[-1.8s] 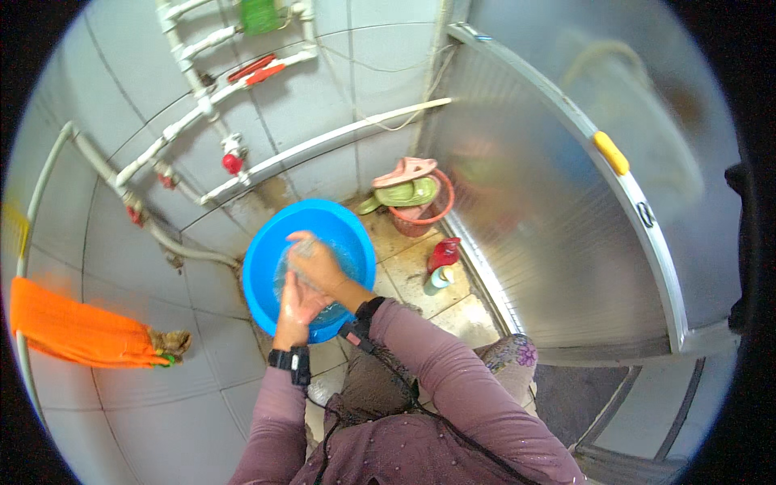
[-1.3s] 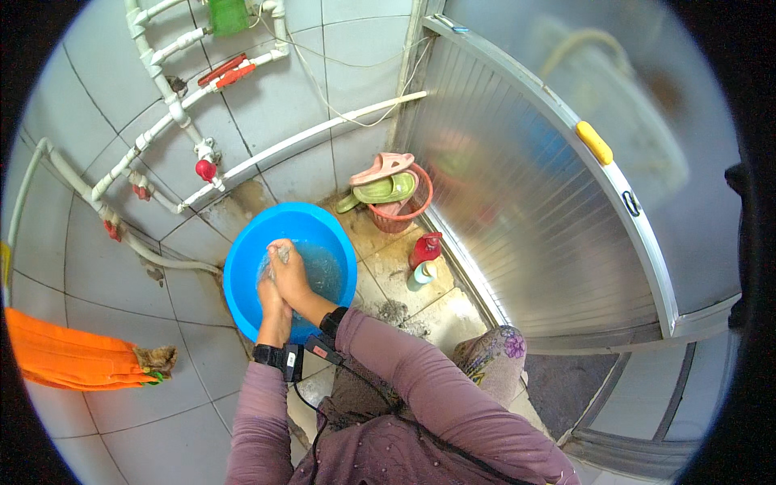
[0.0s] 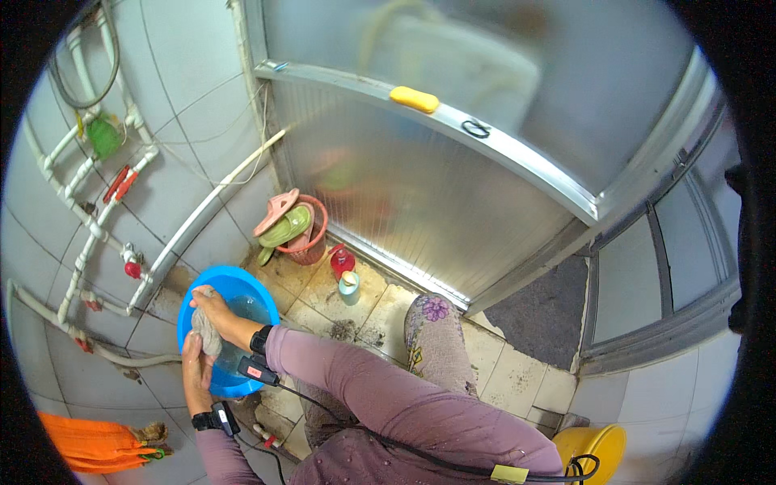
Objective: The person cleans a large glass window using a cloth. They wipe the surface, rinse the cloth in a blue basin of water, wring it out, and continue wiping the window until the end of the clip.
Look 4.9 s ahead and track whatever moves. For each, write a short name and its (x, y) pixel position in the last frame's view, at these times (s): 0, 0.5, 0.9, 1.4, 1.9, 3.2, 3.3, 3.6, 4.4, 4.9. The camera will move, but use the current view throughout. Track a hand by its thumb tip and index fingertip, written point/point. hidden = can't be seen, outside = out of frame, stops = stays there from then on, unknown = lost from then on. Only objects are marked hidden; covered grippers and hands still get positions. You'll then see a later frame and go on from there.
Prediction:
grey-white cloth: (206, 331) (262, 252) (462, 242) (618, 201) (556, 257) (549, 252) (530, 267) (527, 279) (506, 282) (473, 304)
left hand: (192, 336)/(200, 327) (249, 268)/(249, 268) (442, 250)/(439, 234) (380, 264)/(383, 263) (382, 307)/(385, 307) (568, 203)/(574, 194) (580, 195)/(576, 191) (581, 187)/(574, 186) (573, 178)/(571, 177) (509, 123)/(505, 110)
right hand: (194, 296)/(191, 291) (263, 266)/(268, 233) (465, 245)/(471, 227) (613, 206)/(631, 203) (554, 254)/(570, 251) (544, 254)/(564, 247) (524, 271)/(543, 262) (521, 281)/(538, 274) (499, 289)/(517, 281) (464, 312)/(481, 304)

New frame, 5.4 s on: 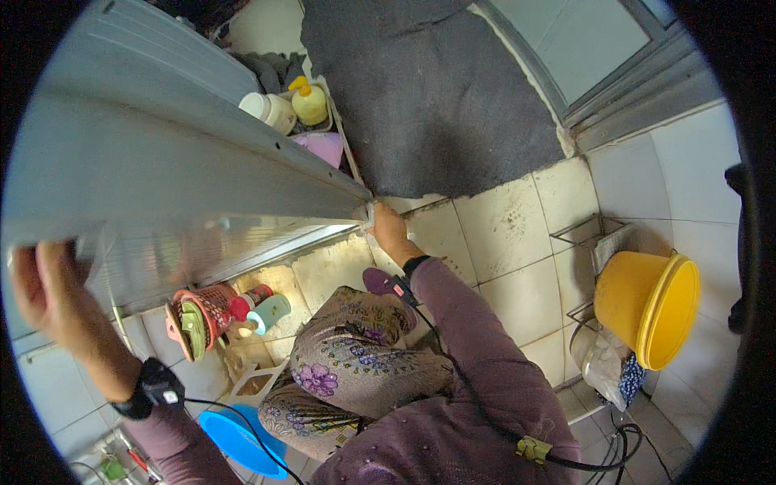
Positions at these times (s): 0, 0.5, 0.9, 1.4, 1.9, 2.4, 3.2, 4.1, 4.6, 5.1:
grey-white cloth: (365, 215) (246, 184) (283, 203) (48, 184) (306, 199) (302, 198) (134, 276) (105, 249) (110, 238) (123, 375)
left hand: (53, 243)/(58, 247) (75, 182)/(81, 188) (84, 188)/(87, 194) (94, 189)/(94, 192) (81, 176)/(87, 179) (84, 168)/(91, 163) (44, 256)/(47, 245) (149, 349)/(153, 343) (168, 367)/(140, 318) (119, 369)/(105, 357)
right hand: (370, 228)/(377, 213) (249, 202)/(248, 139) (283, 212)/(280, 159) unknown

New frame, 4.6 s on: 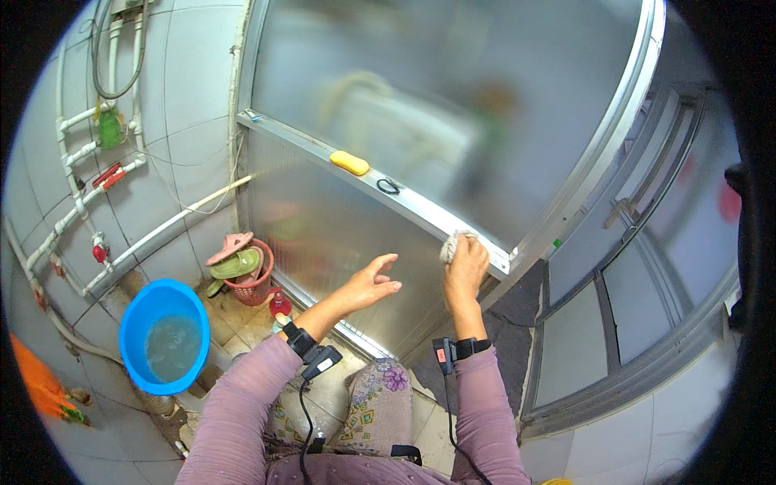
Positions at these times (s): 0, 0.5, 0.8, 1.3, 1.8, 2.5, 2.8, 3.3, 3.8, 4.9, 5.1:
grey-white cloth: (451, 246) (330, 229) (304, 139) (294, 133) (304, 137) (329, 150) (311, 142) (282, 162) (337, 204) (362, 219) (379, 272)
left hand: (400, 284)/(395, 256) (328, 223)/(327, 206) (299, 149)/(300, 131) (286, 137)/(286, 130) (295, 140)/(295, 135) (321, 154)/(321, 148) (305, 147)/(304, 139) (284, 159)/(280, 156) (337, 197)/(333, 191) (363, 226)/(355, 219) (379, 276)/(374, 268)
right hand: (455, 257)/(461, 236) (344, 236)/(344, 216) (420, 210)/(418, 203) (428, 222)/(430, 214) (428, 214)/(427, 210) (438, 216)/(438, 211) (441, 216)/(440, 211) (444, 215)/(441, 212) (439, 212)/(438, 210) stops

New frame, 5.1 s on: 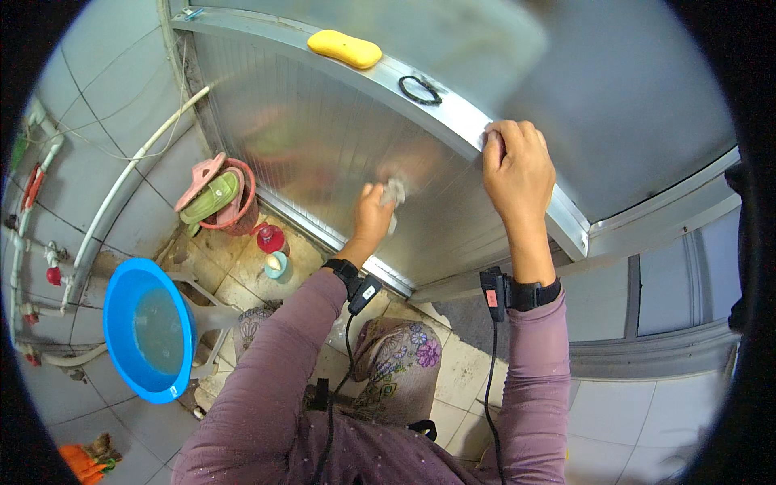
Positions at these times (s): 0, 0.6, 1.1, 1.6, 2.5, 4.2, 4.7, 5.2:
grey-white cloth: (393, 198) (383, 215) (390, 258) (391, 255) (390, 292) (397, 287) (339, 177) (405, 203)
left hand: (393, 202)/(386, 192) (385, 218)/(379, 213) (393, 244)/(397, 243) (383, 260)/(389, 247) (286, 235)/(294, 236) (313, 251)/(320, 252) (263, 215)/(269, 214) (269, 208)/(277, 207)
right hand: (497, 137)/(498, 137) (493, 131)/(495, 133) (500, 149)/(497, 142) (400, 256)/(388, 246) (400, 286)/(397, 285) (392, 289)/(399, 291) (351, 175)/(341, 168) (419, 204)/(411, 199)

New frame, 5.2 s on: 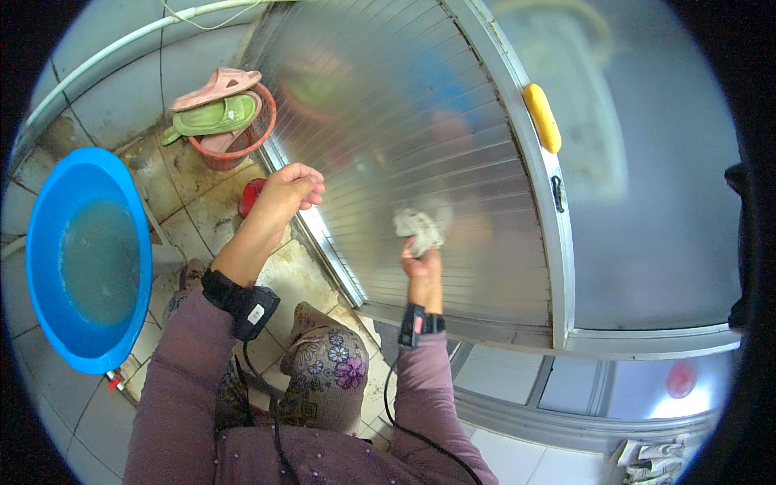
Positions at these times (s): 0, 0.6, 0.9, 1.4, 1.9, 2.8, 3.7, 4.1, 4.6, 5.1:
grey-white cloth: (417, 229) (364, 209) (452, 180) (403, 158) (354, 176) (412, 91) (278, 195) (306, 229) (331, 180) (290, 211)
left hand: (313, 177)/(320, 179) (320, 181)/(326, 182) (325, 185)/(332, 187) (323, 183)/(328, 184) (299, 174)/(307, 177) (309, 178)/(316, 179) (288, 198)/(295, 198) (304, 200)/(311, 203) stops
right hand: (430, 237)/(424, 228) (375, 203)/(370, 199) (475, 181)/(464, 175) (428, 152)/(414, 154) (367, 165)/(362, 164) (432, 89)/(424, 87) (281, 191)/(279, 191) (313, 225)/(309, 221) (346, 180)/(338, 175) (300, 207)/(296, 207)

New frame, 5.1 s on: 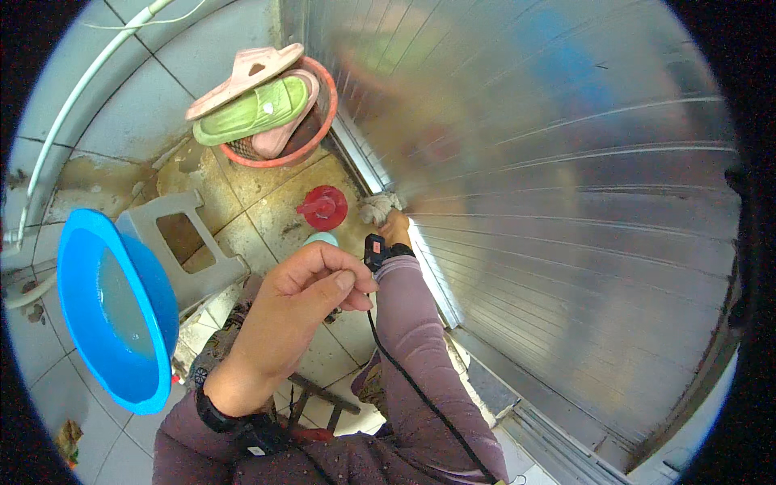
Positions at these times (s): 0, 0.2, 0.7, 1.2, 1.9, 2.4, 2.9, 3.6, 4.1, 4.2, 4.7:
grey-white cloth: (380, 207) (394, 211) (572, 205) (399, 228) (473, 234) (506, 253) (406, 246) (526, 225) (424, 248) (417, 250) (432, 258)
left hand: (347, 277)/(362, 276) (353, 266)/(369, 268) (370, 258)/(387, 255) (369, 295)/(383, 296) (370, 273)/(387, 272) (368, 257)/(384, 258) (370, 291)/(384, 289) (340, 263)/(356, 262) (353, 276)/(368, 274) (363, 284)/(378, 285) (379, 284)/(392, 285)
right hand: (392, 204)/(387, 202) (408, 209)/(402, 206) (592, 219)/(582, 206) (416, 226)/(410, 221) (492, 234)/(485, 222) (530, 257)/(518, 244) (419, 241)/(415, 240) (544, 238)/(535, 222) (438, 244)/(433, 240) (429, 245)/(422, 246) (441, 256)/(432, 256)

